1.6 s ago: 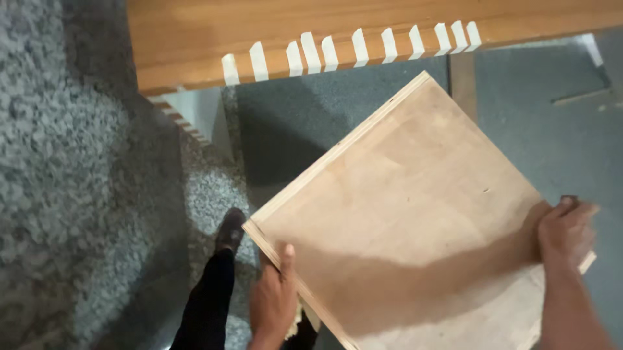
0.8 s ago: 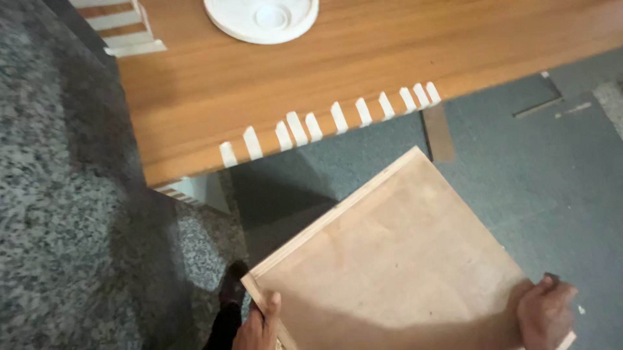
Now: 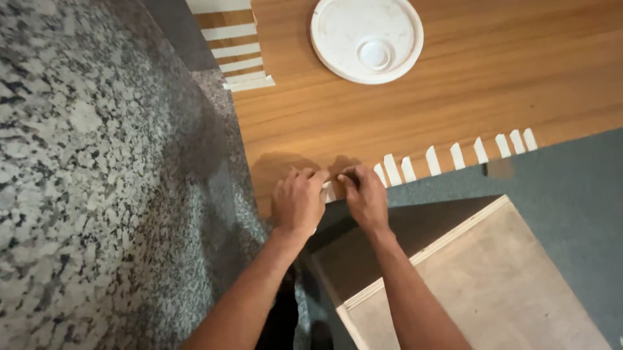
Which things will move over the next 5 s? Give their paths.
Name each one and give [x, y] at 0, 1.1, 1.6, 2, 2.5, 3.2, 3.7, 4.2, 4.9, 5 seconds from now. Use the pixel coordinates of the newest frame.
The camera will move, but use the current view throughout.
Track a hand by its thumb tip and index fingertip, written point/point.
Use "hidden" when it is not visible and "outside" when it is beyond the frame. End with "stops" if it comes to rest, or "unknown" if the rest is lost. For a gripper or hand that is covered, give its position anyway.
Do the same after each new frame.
crumpled ball of masking tape: hidden [269, 240] [291, 223] [310, 209] [287, 195] [325, 241] [323, 240] [328, 242] [336, 217] [334, 216]
small metal blade: [349, 177] [359, 160] [341, 163] [340, 158] [353, 153] [345, 204] hidden hidden [368, 198] [369, 185]
masking tape strip: [328, 191] [313, 203] hidden hidden hidden hidden hidden hidden hidden hidden
left hand: [321, 188]/[323, 177] [313, 225]/[313, 204] [342, 208]/[336, 204] [321, 168]/[322, 161] [332, 180]/[330, 173] [319, 207]/[319, 205] [314, 212]/[318, 206] [331, 205]/[333, 205] [328, 186]/[326, 186] [327, 186]/[326, 185]
right hand: [342, 176]/[346, 172] [352, 158]/[353, 156] [339, 161]/[340, 157] [339, 157]/[341, 154] [348, 151]/[348, 151] [346, 205]/[345, 207] [336, 202]/[333, 203] [349, 200]/[345, 201] [370, 198]/[369, 200] [371, 185]/[371, 186]

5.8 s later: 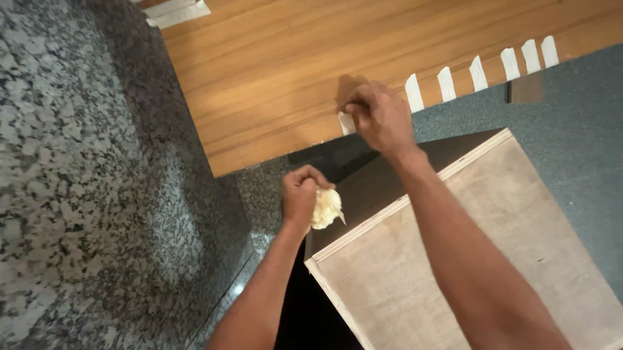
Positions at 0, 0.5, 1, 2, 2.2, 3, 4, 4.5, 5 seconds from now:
crumpled ball of masking tape: [326, 208] [348, 182] [352, 188] [346, 198] [351, 196] [354, 164] [376, 167] [374, 186] [395, 170]
small metal blade: [352, 104] [371, 104] [392, 103] hidden hidden hidden [433, 117] hidden hidden
masking tape strip: [346, 122] [342, 132] [333, 154] hidden hidden hidden hidden hidden hidden
masking tape strip: [360, 128] [360, 128] [360, 128] [360, 128] [347, 115] [353, 142] hidden hidden hidden
masking tape strip: [414, 92] [414, 92] [414, 92] [414, 92] [414, 92] [414, 92] [414, 92] [435, 104] [417, 120]
left hand: [313, 185]/[324, 185] [331, 129]/[350, 137] [338, 146]/[343, 152] [340, 164]/[342, 167] [345, 162]/[353, 163] [345, 131]/[342, 128] [381, 135]/[376, 126] [382, 159]/[382, 140] [402, 135]/[406, 129]
right hand: [352, 102]/[355, 97] [357, 129]/[359, 125] [383, 120]/[383, 101] [368, 96]/[370, 82] [349, 110]/[350, 101] [399, 103]/[393, 85] [424, 127]/[423, 120] [426, 91]/[436, 86] [424, 151]/[424, 145]

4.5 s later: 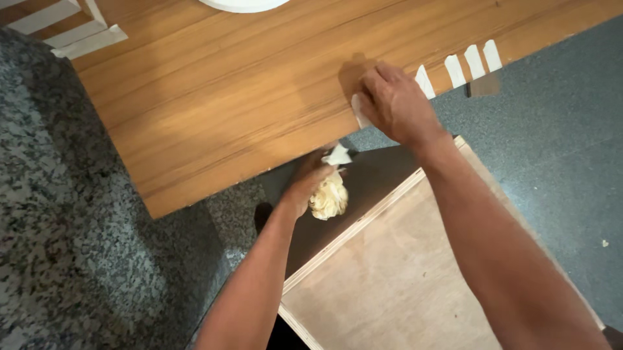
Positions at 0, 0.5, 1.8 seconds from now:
crumpled ball of masking tape: [329, 196] [346, 178] [337, 155]
masking tape strip: [359, 110] [353, 126] hidden
left hand: [332, 168]/[331, 148] [346, 142]/[350, 135] [331, 128]/[326, 124]
right hand: [358, 95]/[366, 90] [367, 156]/[366, 149] [388, 77]/[389, 71]

